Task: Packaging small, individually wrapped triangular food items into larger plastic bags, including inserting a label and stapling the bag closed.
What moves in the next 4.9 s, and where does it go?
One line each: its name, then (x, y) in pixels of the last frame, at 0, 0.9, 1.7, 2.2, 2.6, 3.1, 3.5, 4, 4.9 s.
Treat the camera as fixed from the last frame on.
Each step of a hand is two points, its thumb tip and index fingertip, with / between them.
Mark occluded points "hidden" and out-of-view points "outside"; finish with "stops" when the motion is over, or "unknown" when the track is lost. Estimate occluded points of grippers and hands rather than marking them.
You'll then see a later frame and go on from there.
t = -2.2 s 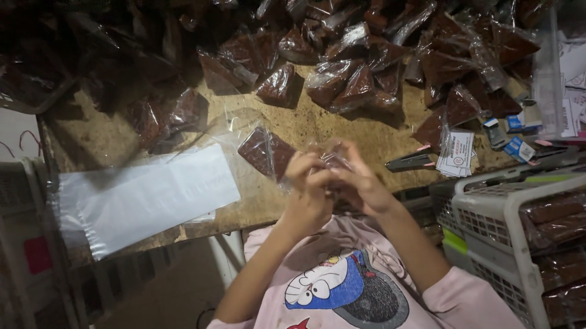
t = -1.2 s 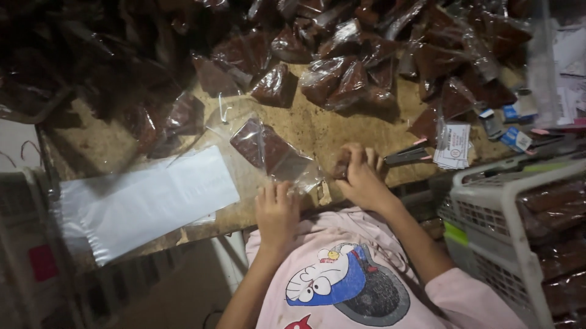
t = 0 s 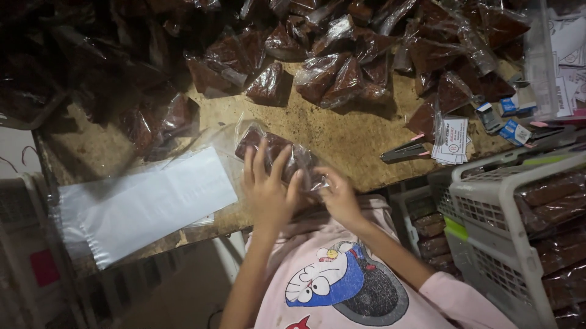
clear plastic bag of brown cakes: (277, 157) (289, 166) (274, 156) (280, 157) (282, 160) (272, 145) (276, 143) (286, 154) (289, 147)
white printed paper label: (451, 137) (451, 137) (451, 137) (451, 137) (451, 137) (451, 137) (451, 137) (450, 133) (463, 129)
wrapped brown triangular cake: (266, 84) (281, 106) (342, 193) (333, 177) hidden hidden hidden hidden hidden
wrapped brown triangular cake: (346, 84) (361, 102) (350, 204) (340, 186) (335, 186) hidden hidden hidden hidden
left hand: (299, 168)/(288, 149) (266, 99)/(273, 99) (325, 183)/(302, 151) (323, 192)/(322, 164) (327, 205)/(333, 171) (289, 174)/(290, 173) (295, 183)/(293, 176) (303, 204)/(308, 205) (317, 192)/(323, 188)
right hand: (316, 191)/(314, 166) (366, 107)/(370, 97) (356, 218)/(343, 187) (326, 194)/(339, 163) (342, 190)/(334, 151) (322, 184)/(317, 185) (316, 194)/(315, 170) (454, 146)/(474, 137) (477, 143)/(482, 139)

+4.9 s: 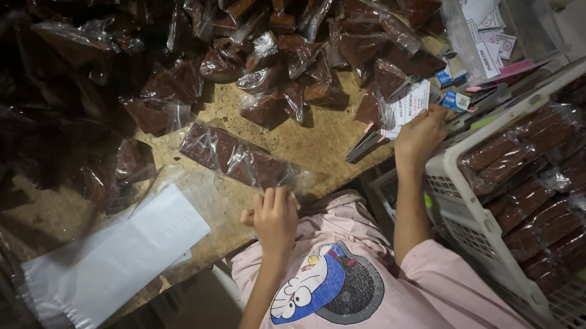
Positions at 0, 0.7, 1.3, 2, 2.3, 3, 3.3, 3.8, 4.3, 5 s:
clear plastic bag of brown cakes: (245, 162) (249, 160) (252, 160) (271, 172) (272, 171) (264, 170) (264, 171) (232, 162) (223, 165) (218, 164)
white printed paper label: (412, 103) (341, 210) (302, 176) (301, 188) (302, 184) (288, 183) (284, 179) (246, 167) (232, 167) (232, 166)
wrapped brown triangular cake: (262, 108) (262, 108) (262, 108) (262, 108) (262, 108) (262, 108) (262, 108) (262, 108) (262, 108) (246, 108)
left hand: (285, 198)/(289, 194) (300, 198)/(300, 195) (314, 190)/(312, 193) (342, 208)/(337, 211) (341, 212)/(342, 212) (333, 211)/(334, 208) (271, 172)/(254, 155) (254, 161)/(227, 141) (242, 162)/(213, 142) (239, 164)/(212, 144)
right hand: (425, 115)/(428, 110) (343, 193)/(335, 195) (318, 190)/(315, 181) (304, 196)/(307, 183) (313, 189)/(317, 183) (297, 204)/(303, 197) (292, 183)/(308, 196) (281, 190)/(273, 192) (294, 123)/(295, 110) (246, 130)/(237, 101)

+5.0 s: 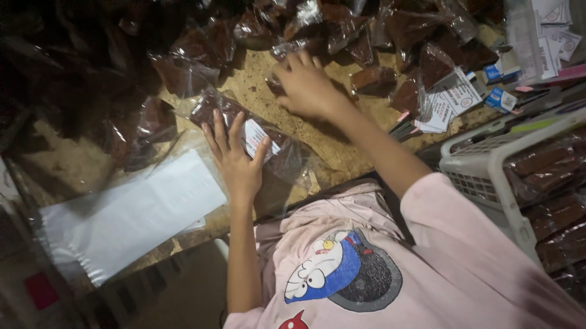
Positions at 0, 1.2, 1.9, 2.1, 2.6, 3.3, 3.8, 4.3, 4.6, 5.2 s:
clear plastic bag of brown cakes: (247, 135) (251, 135) (254, 133) (253, 132) (268, 134) (247, 139) (247, 125) (271, 178) (319, 172) (324, 170)
white printed paper label: (259, 140) (255, 140) (258, 137) (256, 134) (267, 131) (248, 139) (244, 127) (272, 198) hidden hidden
wrapped brown triangular cake: (278, 80) (300, 153) (298, 148) (295, 147) (298, 160) hidden hidden hidden hidden hidden
left hand: (268, 138)/(242, 113) (308, 172)/(306, 167) (321, 161)/(314, 168) (323, 160)/(310, 166) (354, 188)/(349, 187) (309, 186)/(312, 170) (204, 153)/(201, 146) (274, 201)/(227, 136) (333, 179)/(335, 153) (327, 172)/(331, 155)
right hand: (278, 104)/(271, 72) (311, 167)/(308, 147) (323, 170)/(319, 155) (324, 177)/(321, 156) (308, 204)/(304, 182) (301, 193)/(303, 164) (286, 103)/(281, 101) (268, 183)/(265, 172) (335, 165)/(324, 145) (393, 151)/(364, 150)

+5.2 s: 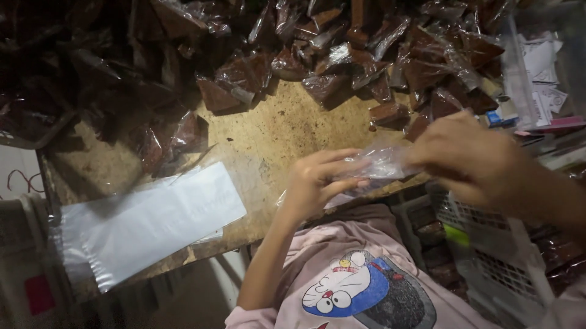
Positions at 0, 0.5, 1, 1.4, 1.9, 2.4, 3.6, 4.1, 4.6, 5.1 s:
clear plastic bag of brown cakes: (362, 178) (363, 180) (355, 177) (356, 182) (366, 194) (365, 191) (352, 181) (368, 159) (338, 139) outside
small metal stapler with pink tip: (423, 157) (423, 157) (423, 157) (423, 157) (423, 157) (423, 157) (391, 170) (436, 126) (389, 138) (393, 138)
left hand: (363, 181)/(368, 166) (359, 188)/(356, 184) (359, 177)/(349, 173) (359, 185)/(356, 175) (377, 203)/(368, 194) (379, 205)/(372, 185) (369, 193)/(361, 181) (361, 182)/(359, 141) (362, 152)/(317, 127) (316, 179)/(280, 155)
right hand: (427, 164)/(403, 161) (391, 150)/(399, 173) (422, 204)/(425, 149) (376, 166)/(384, 170) (375, 201)/(376, 180) (383, 167)/(362, 187) (414, 164)/(382, 168) (489, 100)/(442, 107) (375, 143)/(399, 123) outside

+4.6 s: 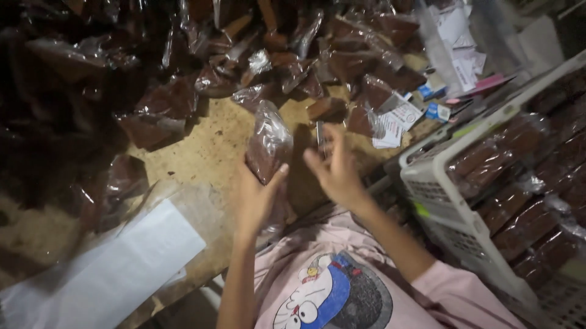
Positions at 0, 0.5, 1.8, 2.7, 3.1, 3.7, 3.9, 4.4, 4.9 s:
clear plastic bag of brown cakes: (269, 155) (534, 166) hidden hidden hidden hidden hidden hidden hidden
clear plastic bag: (197, 215) (191, 219) (205, 199) (203, 200) (191, 213) (206, 204) (207, 202) (208, 200) (195, 204)
wrapped brown triangular cake: hidden hidden (254, 0) (302, 88) (301, 183) (274, 95) hidden hidden hidden
wrapped brown triangular cake: (254, 97) (254, 97) (254, 97) (254, 97) (254, 97) (254, 97) (254, 97) (254, 97) (249, 193)
wrapped brown triangular cake: hidden hidden hidden hidden hidden hidden (267, 120) (291, 129) (278, 154)
left hand: (293, 165)/(248, 146) (255, 202)/(215, 185) (245, 198)/(233, 207) (243, 203)/(241, 201) (229, 202)/(221, 220) (243, 205)/(236, 208) (248, 204)/(236, 205) (243, 204)/(237, 206) (248, 217)/(234, 208)
right hand: (304, 152)/(325, 125) (570, 146)/outside (257, 18)/(263, 9) (302, 87)/(304, 65) (297, 194)/(285, 176) (269, 114)/(271, 93) (282, 130)/(262, 103) (280, 146)/(293, 135) (251, 178)/(252, 170)

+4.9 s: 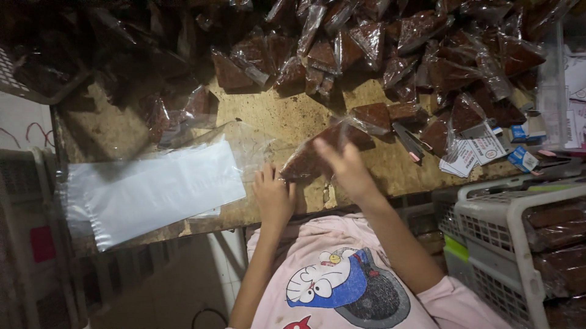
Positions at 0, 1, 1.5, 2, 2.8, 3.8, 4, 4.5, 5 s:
clear plastic bag: (252, 154) (265, 159) (276, 165) (281, 167) (287, 160) (286, 161) (274, 155) (270, 147) (283, 156)
wrapped brown triangular cake: (307, 162) (336, 166) (313, 199) (303, 173) (328, 137) (308, 166) (295, 161) (267, 147) hidden
wrapped brown triangular cake: (353, 135) (353, 135) (353, 135) (353, 135) (375, 143) (329, 186) (323, 180) hidden hidden
left hand: (292, 184)/(282, 171) (298, 175)/(290, 175) (294, 191)/(295, 186) (319, 197)/(314, 193) (352, 133)/(326, 141) (336, 205)/(325, 167) (320, 201)/(308, 153) (293, 180)/(291, 169) (316, 159)/(306, 146)
right hand: (321, 146)/(321, 140) (326, 172)/(340, 144) (322, 221)/(306, 189) (316, 185)/(308, 176) (380, 133)/(381, 124) (329, 208)/(326, 171) (333, 189)/(323, 168) (314, 175)/(312, 167) (366, 142)/(372, 133)

